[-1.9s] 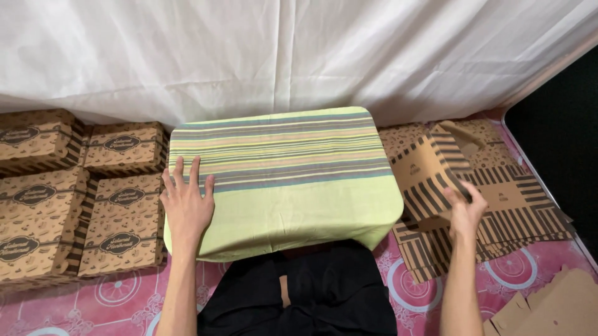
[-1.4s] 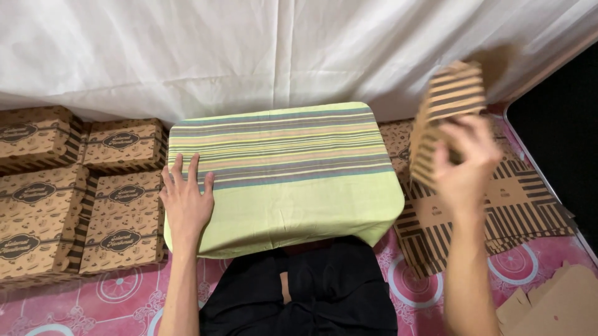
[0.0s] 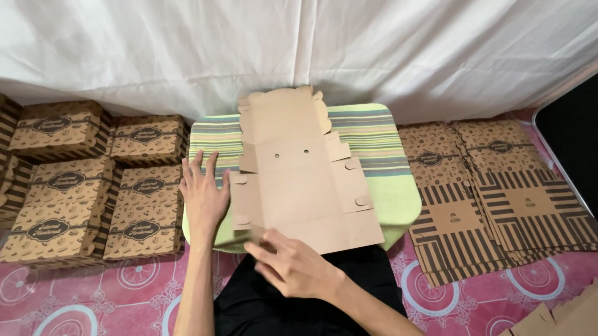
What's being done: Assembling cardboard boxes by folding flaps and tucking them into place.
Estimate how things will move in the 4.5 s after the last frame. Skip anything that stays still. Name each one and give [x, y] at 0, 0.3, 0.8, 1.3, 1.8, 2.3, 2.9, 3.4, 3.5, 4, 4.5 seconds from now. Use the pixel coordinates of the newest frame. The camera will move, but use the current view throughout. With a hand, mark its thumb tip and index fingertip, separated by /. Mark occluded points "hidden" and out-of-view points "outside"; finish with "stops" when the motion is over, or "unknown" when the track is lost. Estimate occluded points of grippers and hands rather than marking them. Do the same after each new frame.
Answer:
left hand: [229, 173]/[214, 154] [229, 177]/[222, 158] [264, 197]/[257, 170] [303, 186]/[293, 159] [317, 223]/[307, 173] [319, 221]/[306, 170] [314, 213]/[299, 179] [317, 221]/[301, 179] [318, 222]/[301, 179] [318, 219]/[301, 178] [307, 184]/[296, 158]
right hand: [266, 264]/[248, 246] [340, 220]/[336, 198] [347, 212]/[351, 182] [313, 196]/[306, 170] [319, 191]/[314, 178] [310, 190]/[306, 163] [323, 220]/[320, 187] [316, 160]/[310, 136] [319, 170]/[312, 145] [325, 232]/[322, 198] [312, 171]/[309, 145]

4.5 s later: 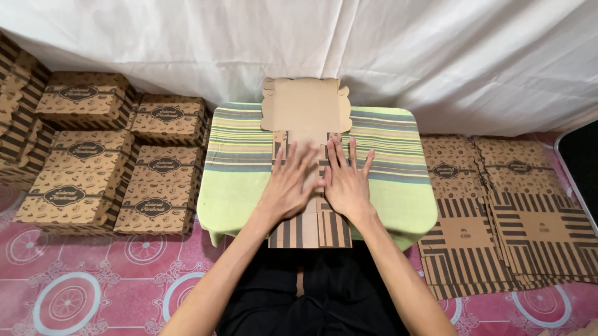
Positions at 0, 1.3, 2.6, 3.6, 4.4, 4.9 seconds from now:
brown printed cardboard box blank: [306, 162] [310, 165] [312, 167] [315, 162] [322, 165] [330, 151]
left hand: [327, 181]/[317, 155] [277, 194]/[289, 188] [281, 234]/[266, 189] [279, 210]/[262, 179] [294, 217]/[293, 186] [298, 192]/[296, 167]
right hand: [330, 170]/[330, 144] [352, 193]/[335, 190] [362, 233]/[352, 200] [357, 217]/[376, 177] [363, 222]/[382, 198] [369, 203]/[375, 171]

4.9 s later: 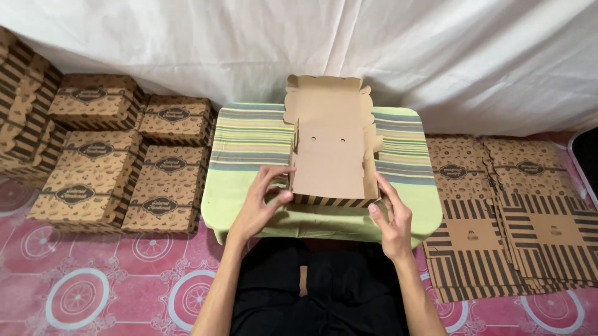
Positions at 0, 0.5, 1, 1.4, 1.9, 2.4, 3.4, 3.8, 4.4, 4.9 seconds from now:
left hand: [297, 193]/[295, 169] [284, 187]/[284, 163] [283, 188]/[274, 157] [284, 186]/[271, 156] [286, 188]/[269, 155] [284, 186]/[269, 160] [287, 189]/[286, 180] stops
right hand: [368, 204]/[374, 172] [321, 222]/[315, 208] [290, 198]/[282, 182] [283, 193]/[284, 182] [281, 193]/[281, 183] [286, 192]/[283, 182] [287, 190]/[284, 179] [287, 190]/[284, 179] [290, 192]/[282, 179] [300, 197]/[282, 180]

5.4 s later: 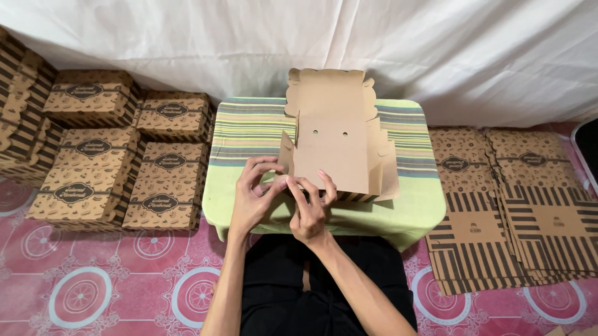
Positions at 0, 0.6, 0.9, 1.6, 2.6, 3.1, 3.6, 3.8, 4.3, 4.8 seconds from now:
left hand: [287, 181]/[285, 171] [289, 183]/[287, 174] [288, 185]/[286, 176] [291, 185]/[289, 176] [290, 187]/[288, 177] [291, 188]/[289, 179] [291, 187]/[288, 176] [292, 188]/[288, 178] [295, 190]/[294, 170] [300, 189]/[294, 181]
right hand: [304, 194]/[283, 176] [307, 184]/[290, 189] [297, 180]/[297, 182] [293, 171]/[289, 173] [294, 176]/[294, 172] [294, 180]/[293, 175] [302, 177]/[303, 175] [299, 183]/[294, 189] [298, 183]/[299, 188] [307, 183]/[311, 189]

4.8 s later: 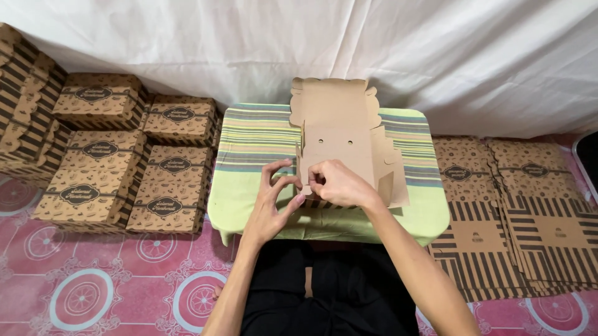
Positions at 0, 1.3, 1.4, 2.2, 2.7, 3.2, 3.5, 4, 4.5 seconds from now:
left hand: [307, 194]/[302, 186] [385, 214]/[382, 213] [387, 211]/[383, 213] [386, 211]/[396, 201] [387, 209]/[398, 194] [390, 213]/[400, 195] [389, 213]/[400, 195] [393, 214]/[402, 196] [392, 211]/[400, 202]
right hand: [313, 188]/[318, 194] [391, 213]/[396, 198] [392, 208]/[396, 197] stops

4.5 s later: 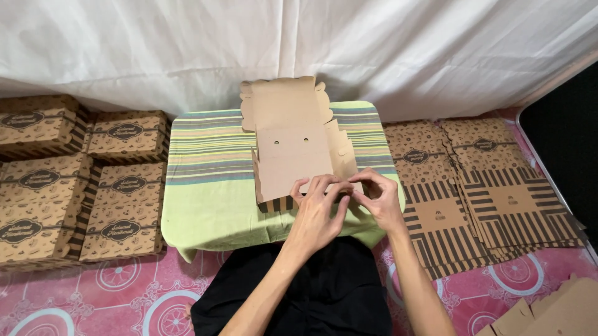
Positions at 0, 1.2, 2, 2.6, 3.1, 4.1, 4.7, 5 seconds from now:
left hand: [346, 199]/[353, 189] [348, 196]/[353, 181] [337, 185]/[338, 158] [344, 187]/[337, 178] [339, 187]/[340, 181] [325, 176]/[323, 160] [253, 160]/[261, 126] [251, 171]/[259, 126]
right hand: [347, 193]/[349, 184] [347, 190]/[348, 181] [355, 190]/[353, 171] [353, 190]/[353, 165] [361, 182]/[358, 157] [348, 188]/[345, 180] [360, 175]/[347, 163] [329, 164]/[329, 138]

